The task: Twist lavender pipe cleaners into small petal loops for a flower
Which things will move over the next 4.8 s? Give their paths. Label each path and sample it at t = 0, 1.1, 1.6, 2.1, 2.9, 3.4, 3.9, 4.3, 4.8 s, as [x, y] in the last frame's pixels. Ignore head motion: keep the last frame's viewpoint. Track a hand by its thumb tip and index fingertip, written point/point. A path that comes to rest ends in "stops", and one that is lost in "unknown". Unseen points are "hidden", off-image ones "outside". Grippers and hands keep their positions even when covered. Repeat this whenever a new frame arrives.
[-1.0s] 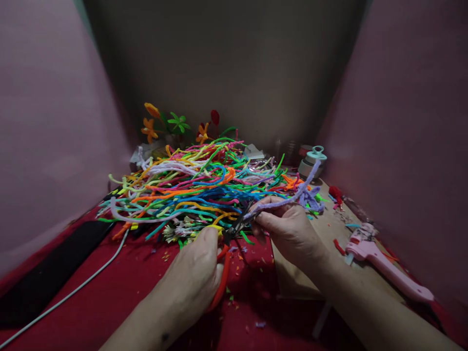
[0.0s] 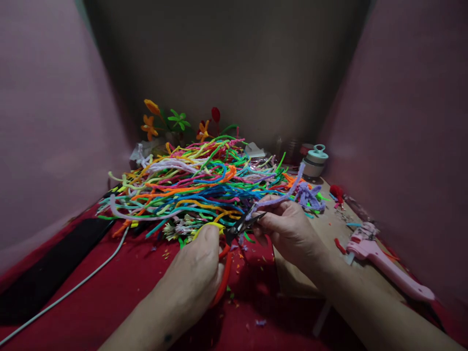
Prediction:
scissors with yellow and red handles: [226, 241] [225, 242] [226, 242] [226, 242] [227, 240] [214, 233] [142, 267] [109, 285] [128, 257]
lavender pipe cleaner: [279, 200] [270, 197] [271, 199] [273, 203] [273, 203] [274, 203] [279, 210] [266, 208] [272, 211]
left hand: [214, 255]/[220, 253] [213, 251]/[217, 253] [210, 253]/[214, 255] [210, 255]/[215, 254] [219, 251]/[219, 251] [211, 243]/[207, 250] [137, 286]/[139, 283] [117, 292]/[98, 314] [144, 256]/[129, 268]
right hand: [255, 219]/[256, 217] [257, 209]/[256, 209] [257, 209]/[256, 211] [259, 212]/[258, 213] [261, 214]/[264, 216] [263, 209]/[266, 213] [263, 223]/[268, 226] [259, 222]/[260, 222] [248, 226]/[248, 214]

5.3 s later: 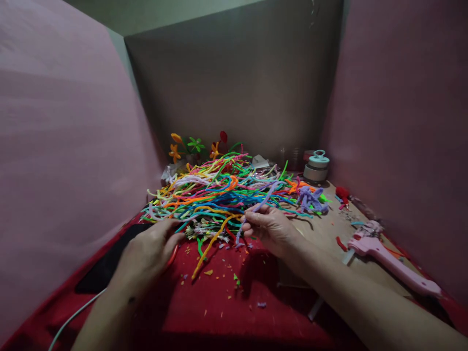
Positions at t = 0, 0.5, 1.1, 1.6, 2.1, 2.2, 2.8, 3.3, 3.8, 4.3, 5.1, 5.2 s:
lavender pipe cleaner: [257, 206] [248, 214] [209, 236] [226, 211] [228, 237] [228, 240] [231, 221] [230, 221] [227, 236] [232, 231] [227, 199] [226, 199]
left hand: [186, 237]/[186, 232] [234, 224]/[243, 224] [177, 208]/[180, 206] [174, 202]/[180, 200] [193, 207]/[201, 206] [196, 207]/[206, 208] [237, 215]/[241, 217] [223, 198]/[225, 205] [223, 195]/[222, 203] [223, 188]/[226, 196] [228, 198]/[233, 194] [232, 204]/[238, 204]
right hand: [245, 215]/[250, 215] [254, 205]/[253, 207] [263, 196]/[265, 197] [240, 212]/[230, 213] [245, 204]/[234, 208] [243, 208]/[233, 214] [231, 227]/[238, 237] [233, 233]/[234, 246] [229, 244]/[232, 255] [238, 236]/[236, 238] [231, 213]/[232, 222] [231, 213]/[233, 224]

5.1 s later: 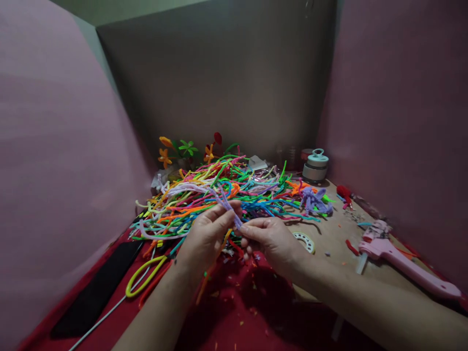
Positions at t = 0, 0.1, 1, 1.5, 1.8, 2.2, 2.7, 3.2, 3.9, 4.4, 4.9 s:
lavender pipe cleaner: [232, 212] [231, 211] [234, 222] [235, 223] [235, 224] [234, 223] [233, 222] [238, 222] [244, 228] stops
left hand: [234, 211]/[238, 204] [238, 216]/[244, 214] [233, 212]/[239, 216] [235, 213]/[241, 216] [237, 214]/[242, 217] [238, 215]/[241, 218] [237, 216]/[240, 220] [245, 224]/[245, 230] [245, 223]/[246, 224] [245, 224]/[244, 233] [241, 229]/[247, 222]
right hand: [239, 229]/[240, 238] [239, 228]/[241, 240] [244, 227]/[241, 243] [243, 234]/[241, 239] [241, 238]/[244, 240] [242, 241]/[244, 243] [239, 240]/[246, 248] [244, 240]/[250, 249] [244, 235]/[247, 243] [246, 234]/[247, 240] [249, 234]/[253, 241]

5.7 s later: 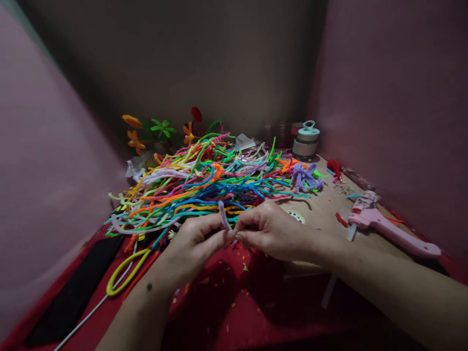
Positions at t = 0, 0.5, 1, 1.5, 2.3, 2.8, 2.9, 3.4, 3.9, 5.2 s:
lavender pipe cleaner: [227, 224] [232, 212] [233, 222] [230, 218] [234, 231] [238, 238] [238, 238] [237, 240] [241, 224] [244, 216]
left hand: [234, 235]/[231, 243] [233, 216]/[229, 224] [233, 225]/[229, 234] [226, 213]/[226, 218] [229, 224]/[227, 233] [236, 226]/[235, 230] [236, 226]/[235, 227] [237, 220]/[232, 226] [236, 214]/[233, 224] [248, 224]/[244, 238]
right hand: [240, 235]/[239, 244] [238, 221]/[238, 229] [235, 232]/[240, 240] [231, 228]/[241, 239] [238, 228]/[239, 234] [236, 237]/[245, 240] [235, 235]/[245, 238] [235, 234]/[239, 237] [236, 225]/[245, 227] [242, 206]/[245, 206]

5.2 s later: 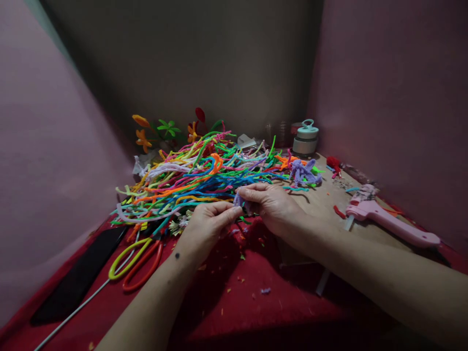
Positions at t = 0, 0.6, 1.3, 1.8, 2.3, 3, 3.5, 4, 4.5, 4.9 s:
lavender pipe cleaner: [240, 202] [234, 200] [231, 209] [231, 210] [235, 200] [237, 197] [235, 203] [236, 208] [238, 204] [234, 202]
left hand: [243, 209]/[240, 224] [243, 212]/[241, 224] [228, 203]/[228, 208] [228, 202]/[228, 210] [228, 198]/[228, 191] [228, 205]/[235, 207] [233, 215]/[236, 216] [231, 221]/[236, 227] [238, 220]/[241, 223] [231, 206]/[224, 195]
right hand: [238, 192]/[242, 194] [232, 205]/[229, 207] [226, 218]/[236, 233] [229, 221]/[236, 234] [235, 205]/[240, 210] [239, 205]/[244, 208] [239, 214]/[244, 218] [240, 216]/[243, 217] [236, 215]/[244, 218] [238, 211]/[242, 214]

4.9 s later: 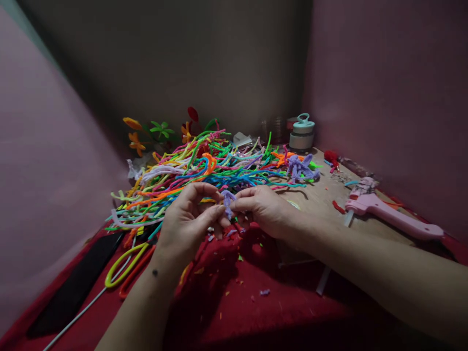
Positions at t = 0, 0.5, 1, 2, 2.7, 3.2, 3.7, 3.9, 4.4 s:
left hand: [225, 207]/[217, 196] [225, 208]/[221, 196] [236, 216]/[228, 210] [236, 225]/[237, 209] [236, 216]/[235, 218] [229, 210]/[229, 211] [228, 209]/[226, 212] [230, 211]/[225, 216] [232, 210]/[229, 216]
right hand: [232, 211]/[237, 214] [230, 211]/[230, 215] [225, 208]/[232, 219] [233, 189]/[240, 198] [231, 190]/[236, 202] [229, 198]/[231, 202] [229, 195]/[236, 197] [229, 196]/[238, 197] [233, 201]/[238, 205]

